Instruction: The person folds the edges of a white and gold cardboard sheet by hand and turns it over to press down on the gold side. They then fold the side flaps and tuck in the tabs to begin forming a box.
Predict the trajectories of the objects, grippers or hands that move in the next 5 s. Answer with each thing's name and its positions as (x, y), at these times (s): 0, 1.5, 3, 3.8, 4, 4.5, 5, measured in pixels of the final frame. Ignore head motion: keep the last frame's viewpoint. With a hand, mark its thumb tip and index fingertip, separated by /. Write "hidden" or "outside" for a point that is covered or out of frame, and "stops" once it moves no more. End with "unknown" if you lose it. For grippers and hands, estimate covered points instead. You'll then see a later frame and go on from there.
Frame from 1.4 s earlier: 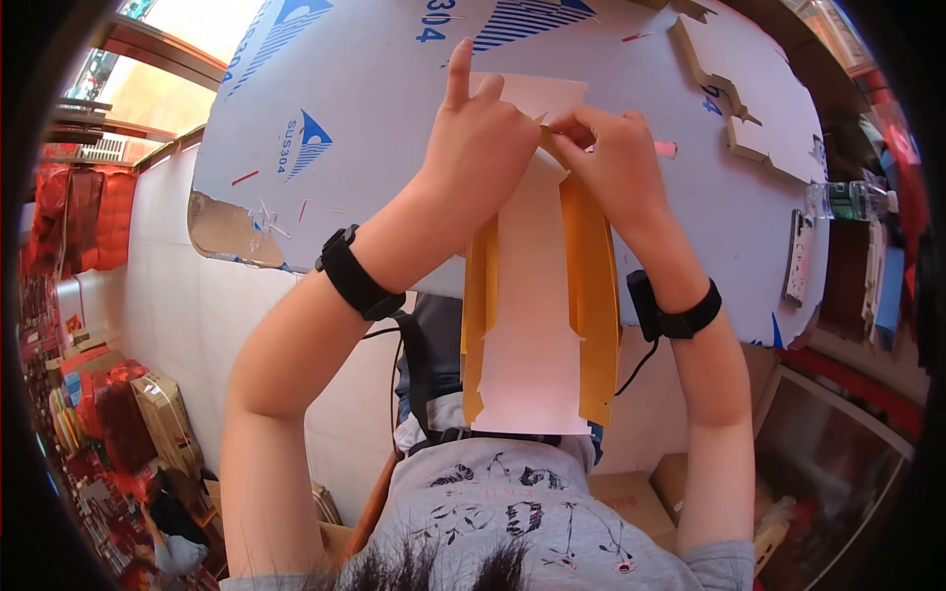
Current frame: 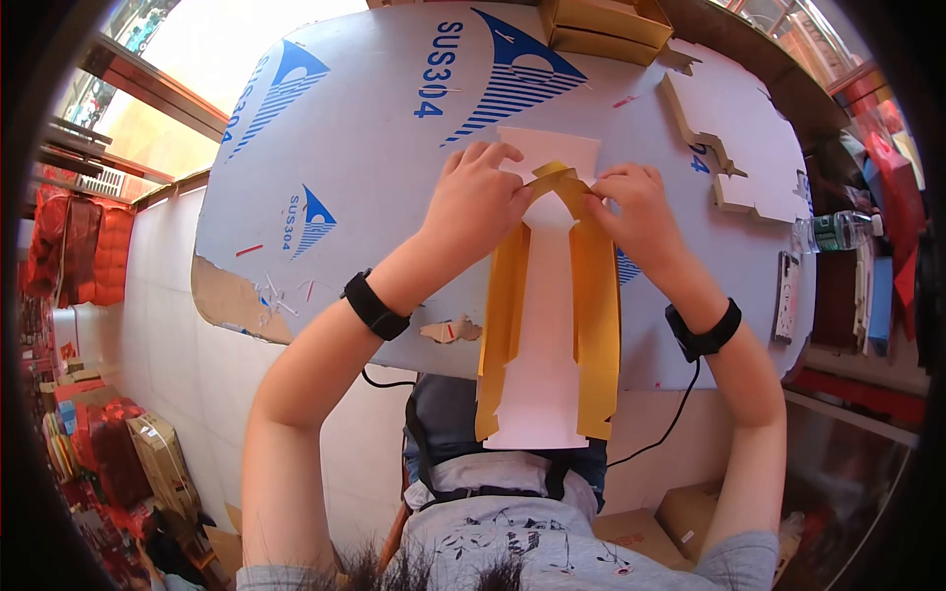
white and gold cardboard box blank: (548, 281) (548, 280) (554, 309) (548, 284) (549, 282) (549, 283) (545, 275)
left hand: (522, 192)/(516, 194) (436, 259)/(483, 233) (451, 445)/(463, 363) (452, 400)/(480, 359) (446, 405)/(481, 350) (470, 320)/(461, 268) (483, 384)/(473, 313)
right hand: (591, 200)/(590, 196) (647, 270)/(628, 249) (604, 455)/(620, 374) (617, 370)/(608, 355) (622, 362)/(612, 345) (614, 329)/(635, 276) (594, 380)/(607, 333)

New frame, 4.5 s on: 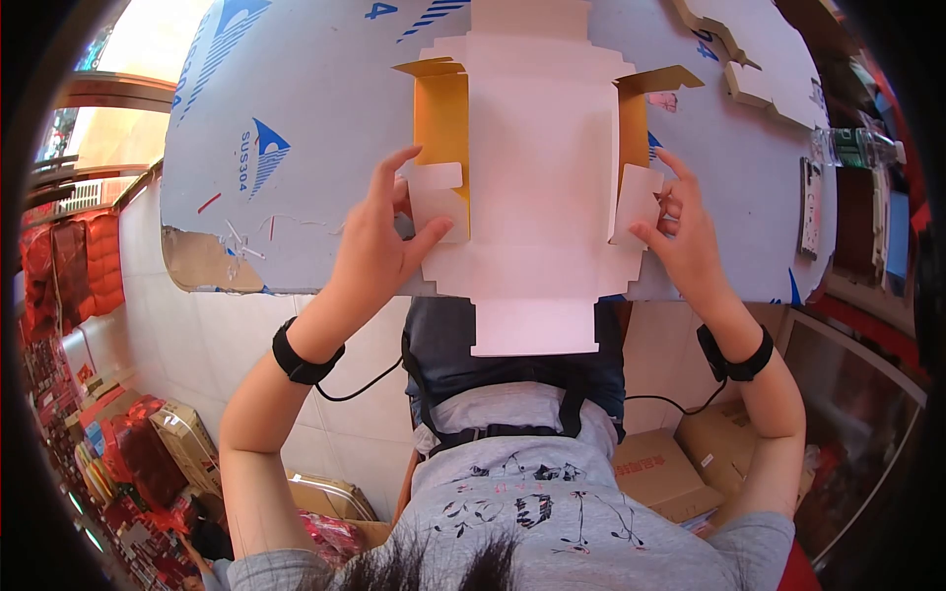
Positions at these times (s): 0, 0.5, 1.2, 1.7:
left hand: (450, 227)/(433, 166) (478, 303)/(454, 219) (406, 226)/(401, 130) (330, 190)/(354, 174)
right hand: (628, 227)/(647, 164) (609, 291)/(620, 233) (693, 223)/(724, 144) (718, 253)/(695, 237)

